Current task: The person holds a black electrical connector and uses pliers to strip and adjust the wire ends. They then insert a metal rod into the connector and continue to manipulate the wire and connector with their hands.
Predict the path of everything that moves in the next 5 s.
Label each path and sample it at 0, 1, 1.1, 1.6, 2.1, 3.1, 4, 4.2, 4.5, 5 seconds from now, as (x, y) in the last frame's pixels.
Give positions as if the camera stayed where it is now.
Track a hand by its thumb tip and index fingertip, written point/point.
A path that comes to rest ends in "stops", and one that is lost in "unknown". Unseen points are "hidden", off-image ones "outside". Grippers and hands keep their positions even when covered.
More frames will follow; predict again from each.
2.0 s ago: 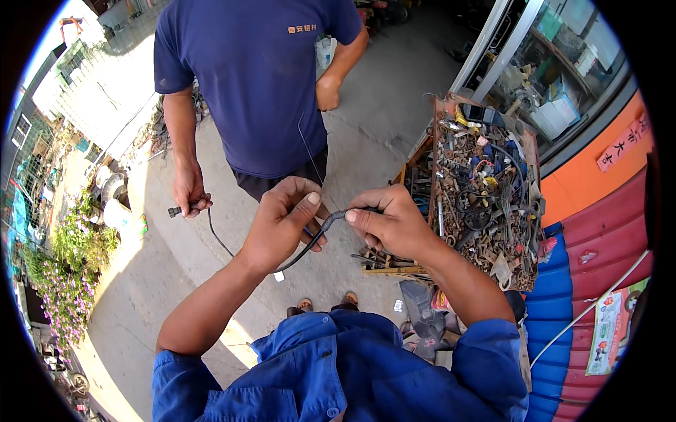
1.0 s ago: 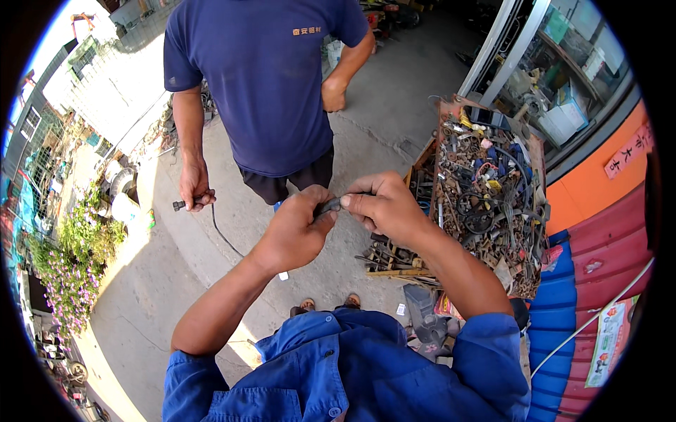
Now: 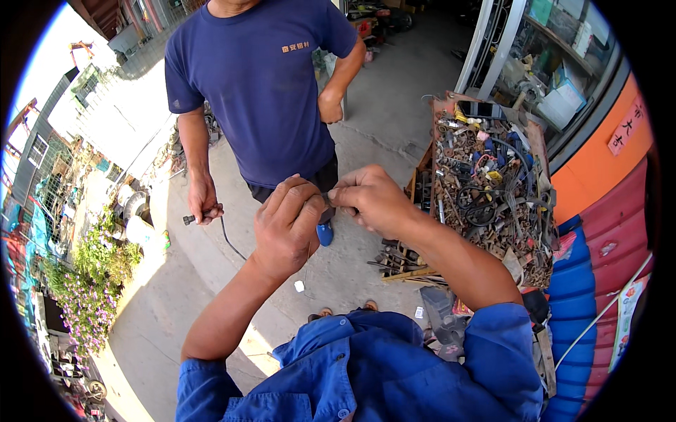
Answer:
black cable with connector ends: (327, 210) (319, 191) (319, 191) (324, 192) (340, 213) (338, 202) (331, 189) (331, 202) (325, 209) (325, 208)
thin metal wire: hidden (271, 161) (275, 158) (287, 144) (298, 180) (310, 168) (297, 173) (304, 183) (316, 198) (334, 223)
left hand: (314, 211)/(319, 200) (321, 167)/(318, 175) (322, 166)/(319, 174) (328, 175)/(325, 178) (341, 196)/(341, 203) (350, 210)/(343, 192) (332, 196)/(332, 198) (336, 209)/(330, 211) (334, 207)/(326, 211) (330, 209)/(326, 216)
right hand: (332, 195)/(337, 207) (333, 183)/(335, 194) (332, 183)/(335, 194) (341, 187)/(338, 195) (351, 206)/(351, 208) (352, 192)/(357, 199) (337, 208)/(330, 191) (333, 209)/(331, 200) (333, 215)/(338, 217) (336, 229)/(351, 242)

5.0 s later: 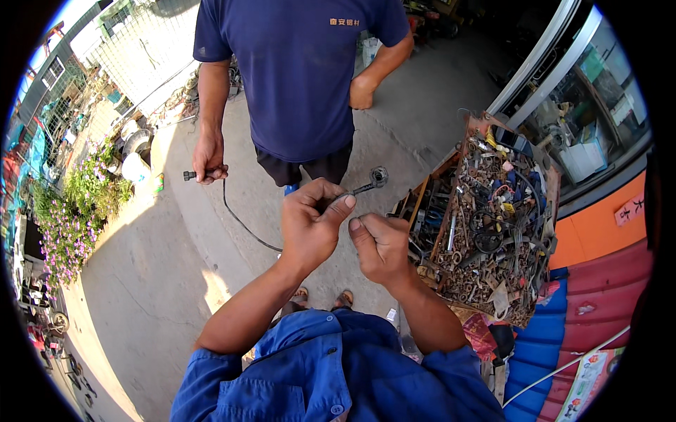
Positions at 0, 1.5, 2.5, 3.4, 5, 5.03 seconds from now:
black cable with connector ends: (346, 195) (353, 187) (346, 192) (356, 192) (362, 185) (362, 186)
thin metal wire: (352, 213) (346, 191) (314, 179) (332, 153) (364, 185) (364, 185)
left hand: (351, 198)/(345, 204) (348, 196)/(350, 188) (342, 171)/(337, 181) (349, 171)/(348, 188) (365, 192)/(362, 194) (365, 192)/(361, 195)
right hand: (353, 221)/(363, 237) (370, 202)/(364, 171) (363, 180)/(366, 183) (374, 179)/(378, 182) (371, 182)/(377, 178) (370, 183)/(377, 179)

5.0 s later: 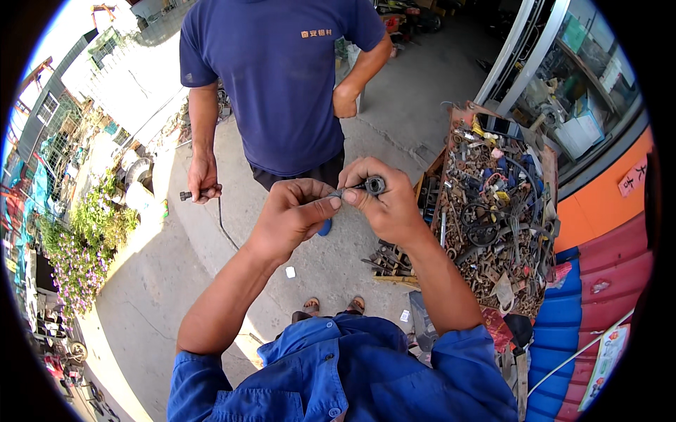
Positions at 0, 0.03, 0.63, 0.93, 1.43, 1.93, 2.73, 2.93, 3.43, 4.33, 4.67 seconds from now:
thin metal wire: (338, 194) (338, 194) (333, 193) (330, 192) (326, 191) (299, 159) (325, 149) (331, 151) (343, 187) hidden hidden
left hand: (339, 201)/(338, 203) (338, 202)/(337, 204) (323, 206)/(328, 187) (329, 208)/(335, 193) (327, 176)/(327, 176) (323, 164)/(320, 174) (330, 167)/(331, 177) (331, 182)/(322, 169) (342, 201)/(341, 187) (339, 202)/(325, 194) (336, 201)/(331, 194)
right hand: (344, 191)/(350, 186) (344, 192)/(350, 187) (344, 182)/(346, 189) (341, 181)/(344, 190) (339, 190)/(342, 193) (345, 190)/(345, 192) (347, 182)/(349, 189) (351, 176)/(353, 185) (348, 179)/(351, 187) (341, 186)/(352, 193) (343, 185)/(350, 192)

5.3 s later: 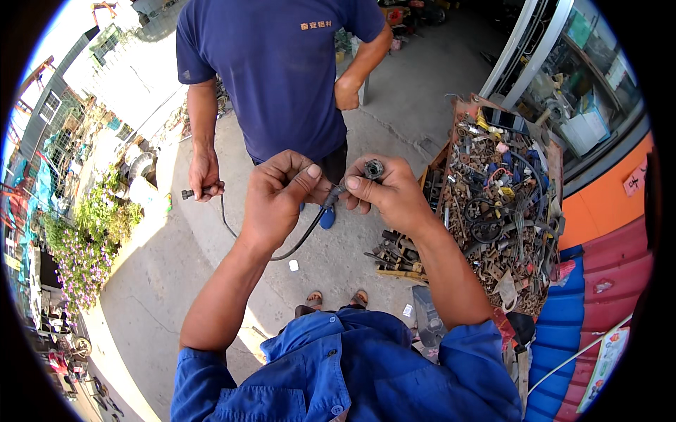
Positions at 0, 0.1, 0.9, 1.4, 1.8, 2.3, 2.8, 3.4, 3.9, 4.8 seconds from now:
left hand: (315, 167)/(319, 176) (316, 167)/(317, 177) (326, 179)/(331, 186) (316, 173)/(302, 160) (337, 198)/(329, 180) (340, 196)/(337, 197) (336, 194)/(337, 192) (324, 193)/(325, 195) (322, 189)/(320, 192) (329, 217)/(327, 188)
right hand: (347, 179)/(351, 185) (347, 179)/(349, 185) (348, 181)/(349, 184) (349, 175)/(353, 182) (349, 175)/(352, 182) (346, 177)/(351, 180) (341, 181)/(342, 178) (325, 197)/(331, 197) (329, 196)/(336, 199) (337, 167)/(339, 195)

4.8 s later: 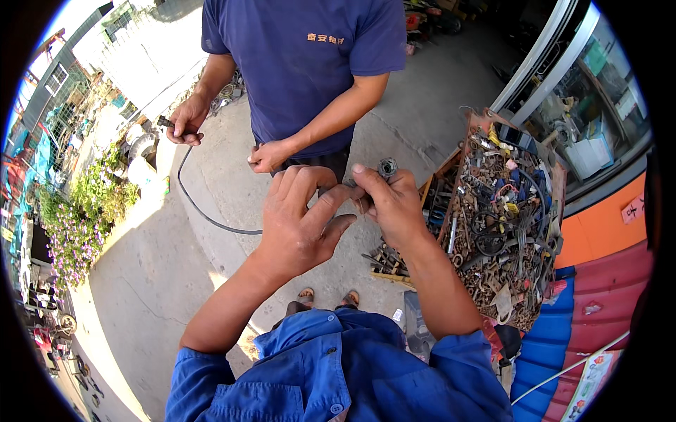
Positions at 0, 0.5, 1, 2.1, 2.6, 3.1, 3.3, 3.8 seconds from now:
black cable with connector ends: (351, 190) (340, 196) (336, 196) (339, 194) stops
left hand: (345, 216)/(348, 187) (337, 195)/(336, 190) (339, 174)/(339, 183) (328, 165)/(330, 174) (333, 199)/(337, 185) (336, 201)/(336, 209) (338, 204)/(337, 205) (340, 202)/(327, 189)
right hand: (357, 167)/(356, 196) (347, 176)/(347, 201) (351, 175)/(347, 196) (356, 177)/(348, 189) (354, 171)/(347, 193) (347, 179)/(347, 198) (349, 177)/(347, 196) (351, 172)/(352, 196)

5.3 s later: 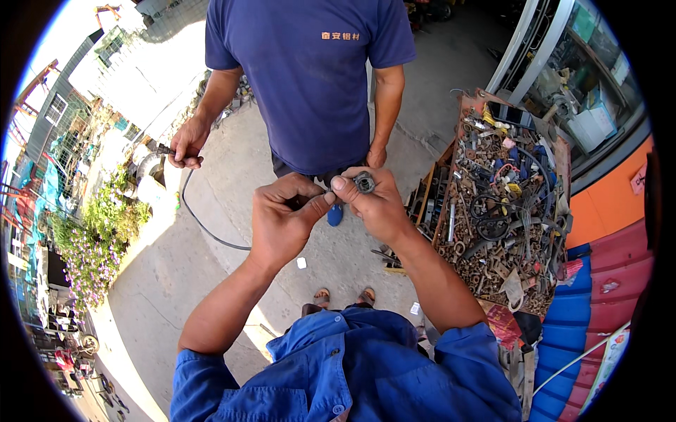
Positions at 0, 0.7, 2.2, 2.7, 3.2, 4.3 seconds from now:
black cable with connector ends: (328, 194) (334, 187) (325, 214) stops
thin metal wire: hidden (333, 188) (322, 213) stops
left hand: (330, 199)/(323, 203) (329, 199)/(330, 202) (319, 218)/(327, 206) (317, 222)/(322, 207) (305, 215)/(311, 205) (310, 216)/(311, 209)
right hand: (335, 177)/(333, 198) (337, 190)/(328, 190) (329, 210)/(322, 219) (331, 209)/(320, 215) (323, 208)/(316, 216) (326, 213)/(321, 218)

